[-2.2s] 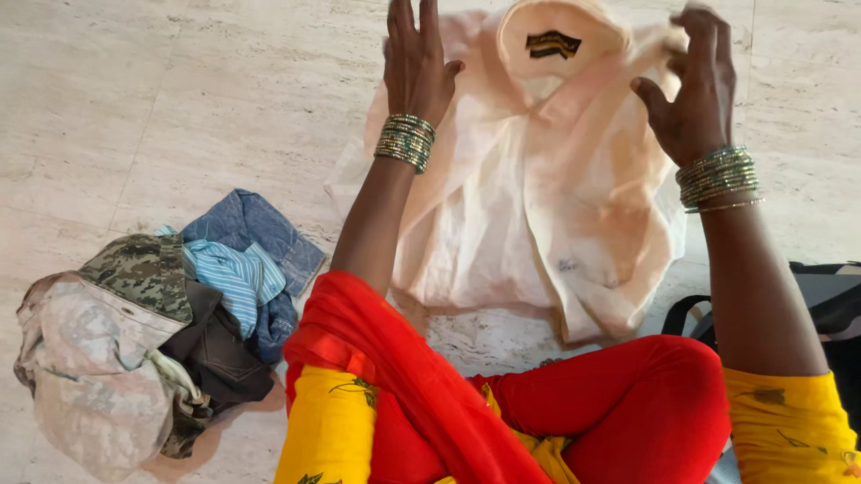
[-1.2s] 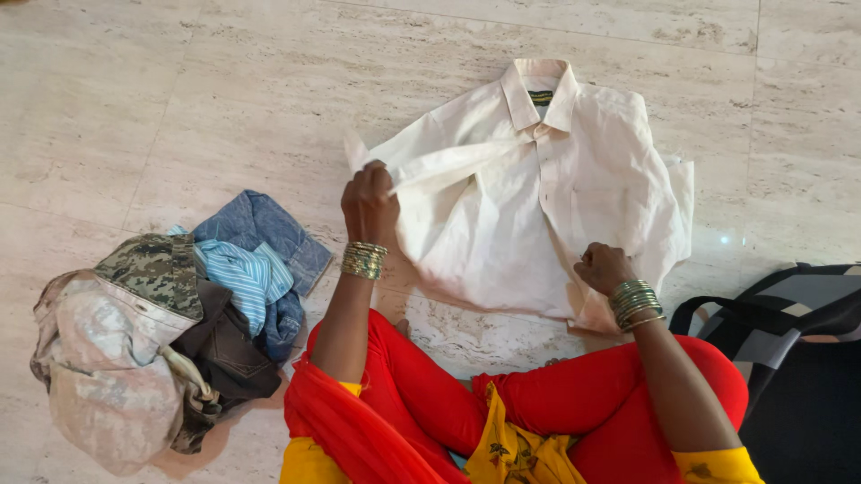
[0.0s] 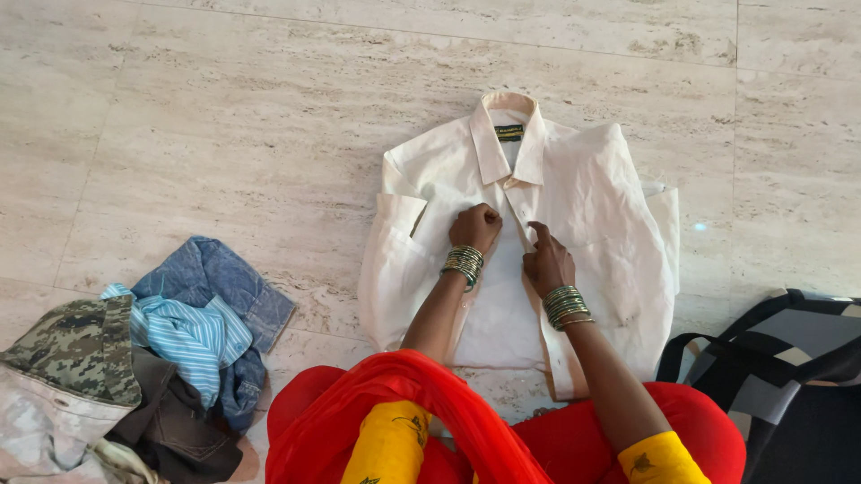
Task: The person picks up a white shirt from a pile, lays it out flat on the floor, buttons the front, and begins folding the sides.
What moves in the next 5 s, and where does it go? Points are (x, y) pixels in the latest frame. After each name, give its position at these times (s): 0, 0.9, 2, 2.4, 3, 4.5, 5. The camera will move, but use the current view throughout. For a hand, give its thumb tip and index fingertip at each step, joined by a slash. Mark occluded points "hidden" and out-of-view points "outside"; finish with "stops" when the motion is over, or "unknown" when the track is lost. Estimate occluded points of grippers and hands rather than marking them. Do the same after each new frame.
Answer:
white short-sleeved shirt: (522, 249) (513, 282) (509, 285) (508, 284) (504, 285) (512, 274) (511, 271)
left hand: (500, 220)/(495, 220) (480, 306)/(476, 311) (486, 295)/(487, 305) (491, 300)/(491, 310) (486, 303)/(482, 300) (463, 354)/(462, 341) (475, 297)/(472, 296)
right hand: (536, 254)/(532, 224) (526, 309)/(535, 312) (494, 318)/(495, 303) (493, 311)/(498, 300) (496, 309)/(499, 299) (505, 301)/(511, 298) (502, 302)/(508, 297)

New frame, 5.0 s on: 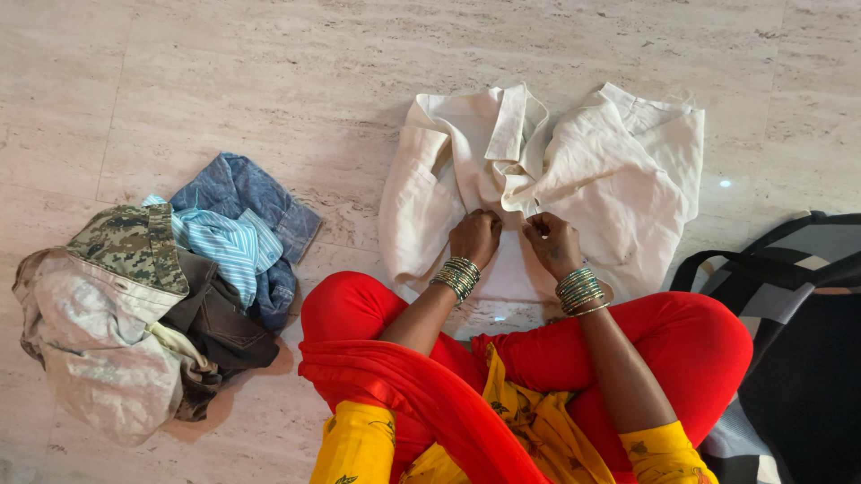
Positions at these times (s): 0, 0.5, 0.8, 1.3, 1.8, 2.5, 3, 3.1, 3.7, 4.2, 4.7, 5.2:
left hand: (500, 223)/(497, 224) (513, 222)/(506, 224) (512, 223)/(507, 224) (510, 221)/(511, 226) (516, 222)/(515, 232) (469, 252)/(471, 253) (479, 252)/(479, 253) (481, 253)/(478, 253) (498, 247)/(499, 258) (495, 252)/(498, 262) (501, 262)/(489, 278) (502, 253)/(501, 261)
right hand: (526, 227)/(532, 224) (524, 226)/(521, 226) (529, 227)/(521, 223) (518, 227)/(521, 219) (521, 230)/(521, 223) (537, 258)/(538, 246) (527, 255)/(532, 251) (526, 256)/(529, 248) (508, 256)/(512, 248) (506, 262)/(504, 252) (503, 270)/(503, 263) (510, 259)/(510, 251)

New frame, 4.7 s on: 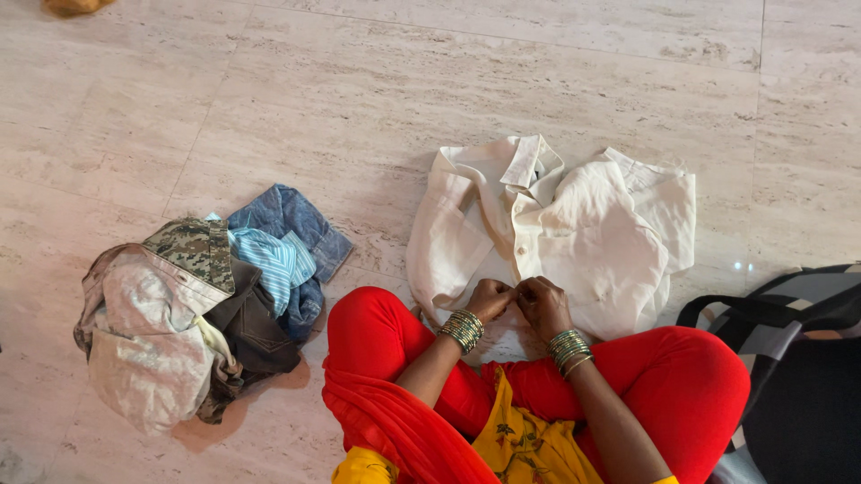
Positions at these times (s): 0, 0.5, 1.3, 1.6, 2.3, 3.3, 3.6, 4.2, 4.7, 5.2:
white short-sleeved shirt: (543, 235) (543, 237) (543, 233) (549, 229) (550, 235) (556, 174) (556, 156) (558, 166) (563, 165) (568, 181)
left hand: (518, 291)/(507, 306) (519, 285)/(517, 293) (518, 285)/(506, 269) (493, 205)/(488, 199) (469, 189)/(456, 152) (444, 74)/(423, 50) (463, 152)/(458, 99) (439, 204)/(434, 205) (382, 183)/(380, 180) (457, 317)/(452, 308)
right hand: (520, 295)/(520, 289) (527, 288)/(527, 281) (525, 286)/(529, 278) (557, 238)/(559, 233) (593, 206)/(605, 194) (676, 103)/(706, 76) (626, 147)/(638, 118) (644, 286)/(650, 257) (693, 208)/(671, 207) (689, 273)/(708, 253)

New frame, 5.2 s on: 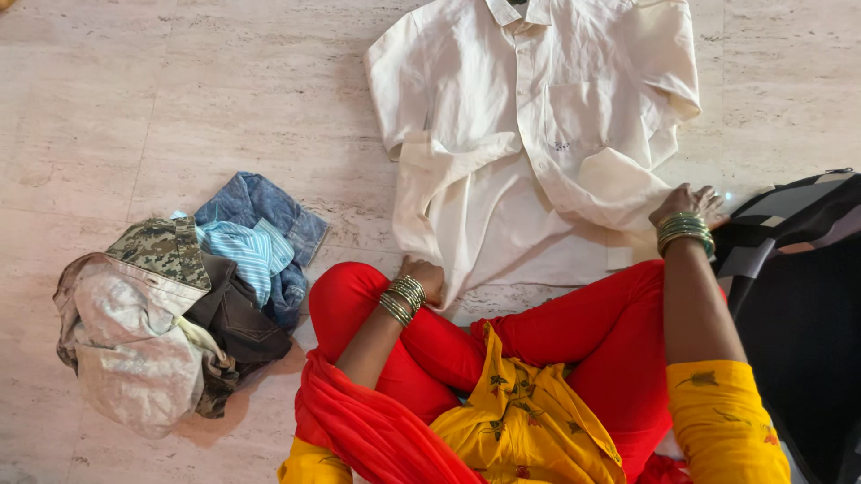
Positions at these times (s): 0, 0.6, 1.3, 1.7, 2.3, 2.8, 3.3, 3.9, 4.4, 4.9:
left hand: (437, 298)/(431, 289) (406, 203)/(404, 198) (467, 202)/(482, 176) (497, 216)/(493, 215) (511, 183)/(508, 181) (525, 186)/(521, 191) (530, 186)/(531, 193) (528, 189)/(531, 197) (524, 191)/(523, 202) (529, 185)/(523, 191)
right hand: (666, 220)/(684, 196) (550, 218)/(584, 203) (573, 200)/(572, 195) (544, 209)/(546, 189) (543, 185)/(547, 179) (539, 184)/(542, 179) (537, 189)/(538, 181) (539, 184)/(538, 182) (535, 185)/(540, 181) (543, 184)/(542, 171)

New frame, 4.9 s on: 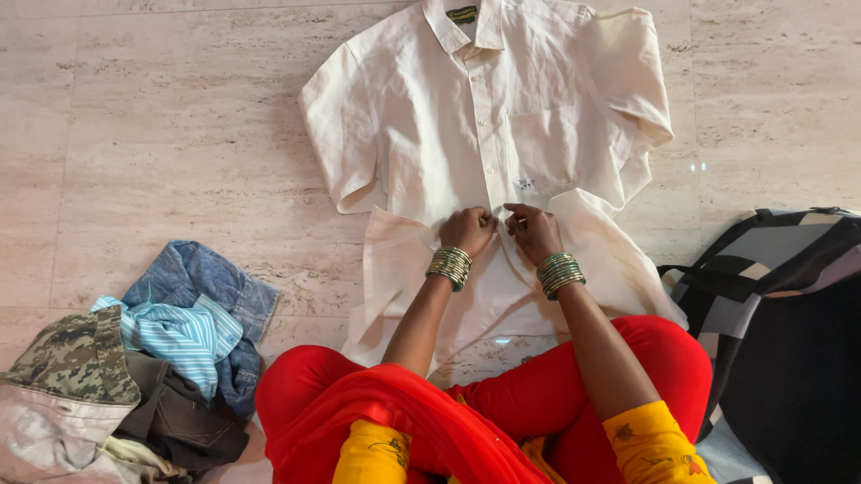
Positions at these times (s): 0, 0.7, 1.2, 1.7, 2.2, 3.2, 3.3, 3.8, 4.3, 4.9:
white short-sleeved shirt: (490, 177) (476, 218) (491, 209) (489, 198) (495, 197) (501, 202) (500, 203) (499, 204) (491, 206) (492, 215)
left hand: (495, 220)/(488, 225) (467, 291)/(450, 275) (543, 351)/(544, 343) (496, 270)/(491, 268) (504, 263)/(504, 273) (502, 263)/(506, 273) (499, 262)/(506, 272) (496, 263)/(492, 260) (502, 323)/(497, 318) (491, 321)/(494, 324)
right hand: (509, 222)/(507, 206) (539, 291)/(541, 274) (552, 290)/(544, 279) (525, 272)/(522, 267) (519, 271)/(521, 261) (512, 276)/(516, 267) (511, 276)/(517, 266) (517, 273)/(516, 265) (506, 320)/(526, 311) (513, 318)/(519, 296)

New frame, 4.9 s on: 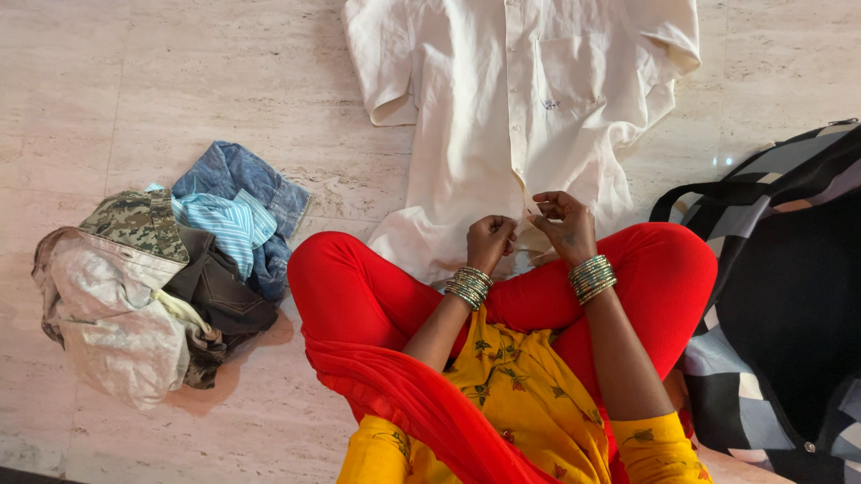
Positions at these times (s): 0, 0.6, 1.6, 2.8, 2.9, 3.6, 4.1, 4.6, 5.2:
white short-sleeved shirt: (517, 121) (510, 123) (506, 127) (488, 105) (480, 107) (482, 117) (482, 119) (479, 116) (493, 98)
left hand: (512, 222)/(514, 228) (510, 218)/(514, 228) (513, 217)/(513, 230) (335, 163)/(335, 164) (329, 176)/(323, 177) (306, 143)/(307, 146) (333, 170)/(329, 163) (321, 145)/(316, 141) (403, 158)/(379, 95)
right hand: (532, 217)/(539, 198) (519, 224)/(524, 205) (521, 221)/(529, 203) (497, 182)/(465, 167) (491, 181)/(461, 170) (573, 165)/(567, 158) (477, 238)/(477, 204) (502, 209)/(507, 202) (565, 154)/(586, 104)

